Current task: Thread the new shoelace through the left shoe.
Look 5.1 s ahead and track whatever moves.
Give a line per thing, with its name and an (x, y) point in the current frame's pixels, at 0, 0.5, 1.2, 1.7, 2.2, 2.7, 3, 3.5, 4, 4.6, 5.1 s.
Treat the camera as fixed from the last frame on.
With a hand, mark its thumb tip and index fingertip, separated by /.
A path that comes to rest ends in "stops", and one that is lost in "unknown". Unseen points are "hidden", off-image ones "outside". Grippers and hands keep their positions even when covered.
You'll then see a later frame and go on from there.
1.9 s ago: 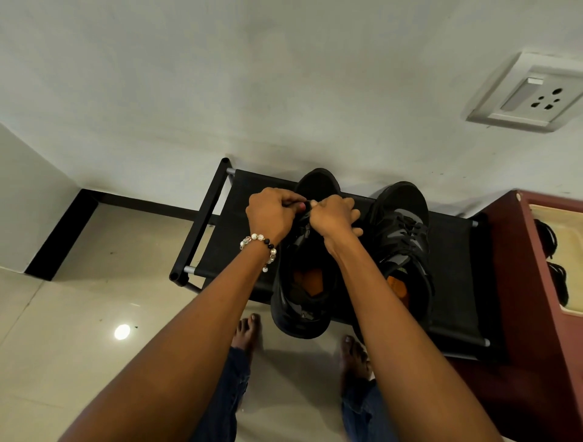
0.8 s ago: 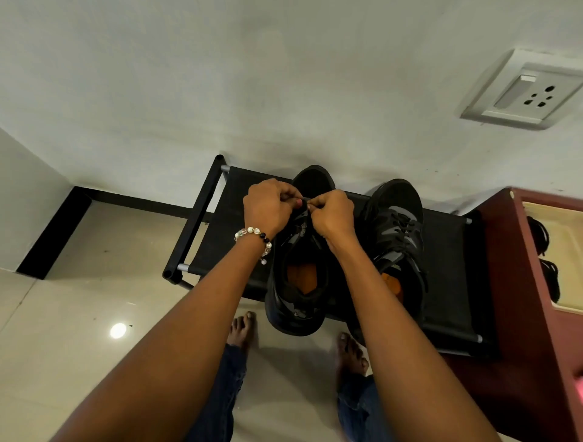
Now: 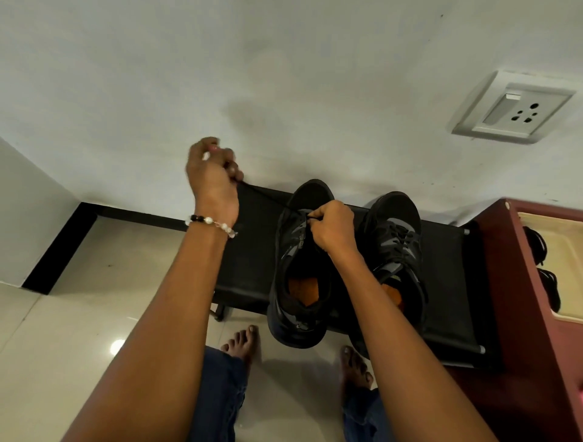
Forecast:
black shoelace: (260, 192) (285, 195) (294, 212) (273, 205) (335, 193) (332, 192) (311, 184) (320, 180) (327, 192) (327, 176) (329, 188)
left hand: (221, 155)/(223, 144) (274, 190)/(278, 189) (295, 221)/(292, 203) (245, 191)/(233, 189) (317, 196)/(320, 190) (337, 199)/(340, 187) (256, 172)/(262, 171) (291, 173)/(297, 173) (331, 197)/(334, 187) (322, 170)/(322, 173) (276, 181)/(270, 175)
right hand: (306, 221)/(304, 218) (311, 221)/(308, 218) (312, 218)/(311, 218) (311, 216)/(311, 218) (350, 193)/(352, 195) (336, 188)/(339, 196) (367, 192)/(371, 201) (349, 191)/(351, 196) (330, 188)/(326, 200) (322, 191)/(322, 167) (352, 185)/(351, 194)

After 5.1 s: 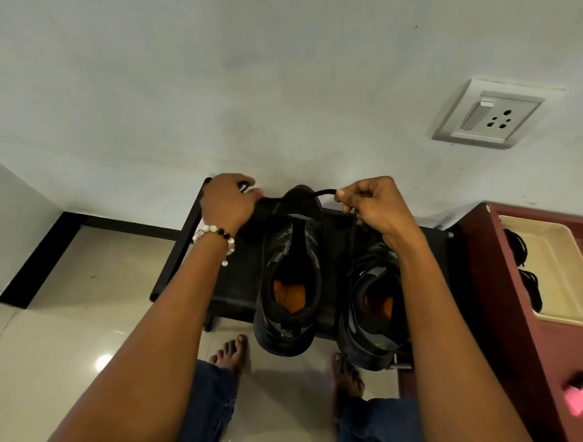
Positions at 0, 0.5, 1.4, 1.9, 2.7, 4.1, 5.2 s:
black shoelace: (314, 193) (289, 191) (289, 206) (296, 215) (297, 218) (364, 211) (355, 204)
left hand: (261, 187)/(255, 181) (250, 183)/(251, 189) (301, 212)/(301, 213) (302, 219)/(297, 225) (303, 222)/(297, 231) (302, 230)/(283, 206) (263, 210)/(262, 161)
right hand: (337, 190)/(336, 199) (341, 198)/(340, 207) (294, 241)/(312, 227) (319, 238)/(317, 236) (316, 239)/(312, 235) (391, 176)/(387, 174) (376, 189)/(369, 164)

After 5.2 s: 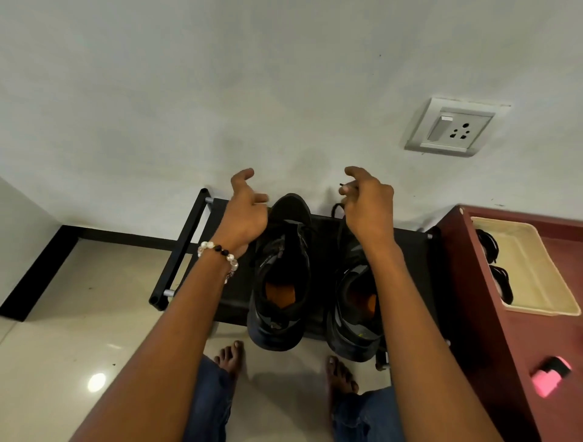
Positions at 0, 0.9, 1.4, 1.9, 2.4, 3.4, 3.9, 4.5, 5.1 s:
black shoelace: (337, 208) (285, 214) (289, 211) (283, 214) (283, 172) (320, 71) (254, 97) (273, 56) (296, 135)
left hand: (254, 215)/(252, 172) (280, 194)/(295, 192) (285, 198)/(291, 199) (290, 198)/(297, 199) (272, 140)/(279, 141) outside outside outside (312, 232)/(280, 247)
right hand: (355, 194)/(348, 172) (280, 205)/(280, 201) (288, 205)/(286, 206) (291, 203)/(300, 204) (276, 247)/(308, 219) (260, 177)/(290, 137) (293, 152)/(282, 166) (277, 72)/(259, 85) (306, 58)/(285, 70)

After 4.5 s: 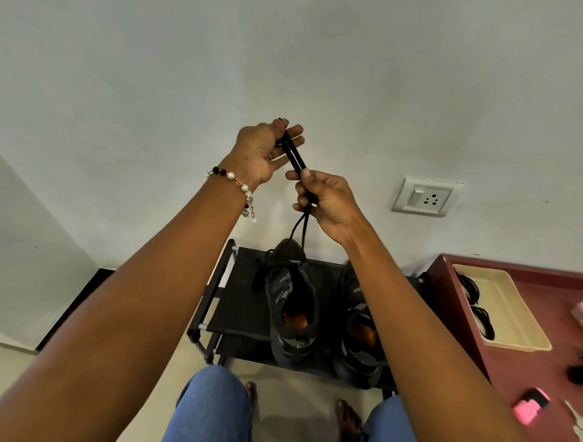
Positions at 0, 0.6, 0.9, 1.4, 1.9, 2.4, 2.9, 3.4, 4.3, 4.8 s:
black shoelace: (297, 162) (311, 208) (318, 198) (316, 169) (310, 171) (303, 215) (313, 166) (310, 165) (299, 214) (314, 205)
left hand: (280, 126)/(289, 127) (321, 275)/(296, 287) (304, 288)/(296, 293) (305, 286)/(294, 292) (310, 179)/(322, 187) (302, 172)/(310, 170) (309, 67)/(316, 55) (293, 86)/(297, 68) (305, 289)/(281, 275) (306, 292)/(285, 277)
right hand: (300, 173)/(288, 179) (318, 161)/(305, 170) (329, 147)/(316, 152) (329, 102)/(314, 108) (334, 125)/(322, 137) (278, 285)/(306, 261) (278, 285)/(309, 261) (307, 195)/(296, 199) (302, 179)/(292, 180) (321, 162)/(309, 166)

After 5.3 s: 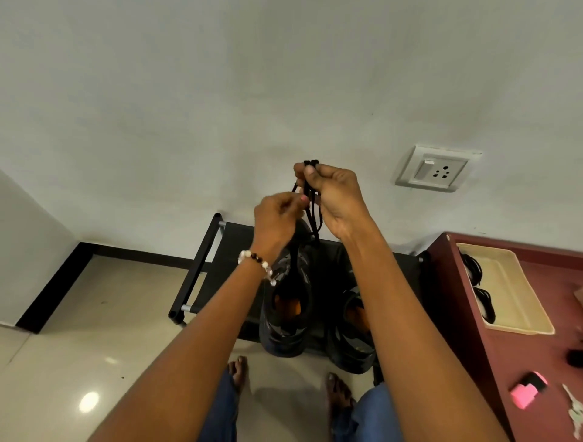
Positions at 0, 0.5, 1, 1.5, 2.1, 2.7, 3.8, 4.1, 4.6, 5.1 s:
black shoelace: (312, 200) (236, 227) (312, 215) (292, 227) (290, 237) (292, 242) (282, 251) stops
left hand: (305, 196)/(309, 196) (200, 220)/(209, 226) (282, 221)/(289, 228) (291, 218)/(291, 226) (286, 232)/(282, 229) (289, 238)/(282, 240) (282, 258)/(284, 251) (275, 252)/(281, 248) (279, 248)/(279, 244) (279, 241)/(275, 247)
right hand: (306, 172)/(297, 169) (323, 220)/(314, 216) (340, 206)/(329, 219) (290, 230)/(289, 219) (286, 238)/(286, 226) (296, 240)/(296, 237) (283, 248)/(283, 251) stops

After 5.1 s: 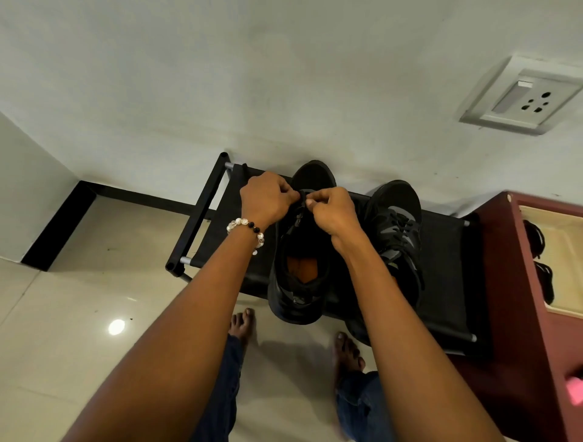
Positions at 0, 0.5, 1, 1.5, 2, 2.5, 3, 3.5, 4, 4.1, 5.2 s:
black shoelace: (302, 197) (282, 199) (275, 188) (260, 166) (277, 204) (248, 156) (284, 192) (258, 175) (265, 222) (267, 222) (287, 174)
left hand: (297, 189)/(291, 196) (269, 179)/(275, 184) (281, 183)/(280, 185) (242, 145)/(248, 146) (289, 215)/(272, 215) (212, 118)/(216, 127) (295, 206)/(289, 191) (246, 174)/(235, 166) (267, 217)/(256, 228) (269, 216)/(257, 225) (300, 150)/(300, 155)
right hand: (301, 199)/(297, 202) (323, 225)/(335, 215) (327, 226)/(333, 229) (331, 228)/(334, 229) (330, 226)/(334, 227) (330, 228)/(332, 230) (329, 229)/(332, 230) (322, 233)/(335, 226) (324, 231)/(333, 225) (325, 231)/(333, 225) (315, 200)/(327, 192)

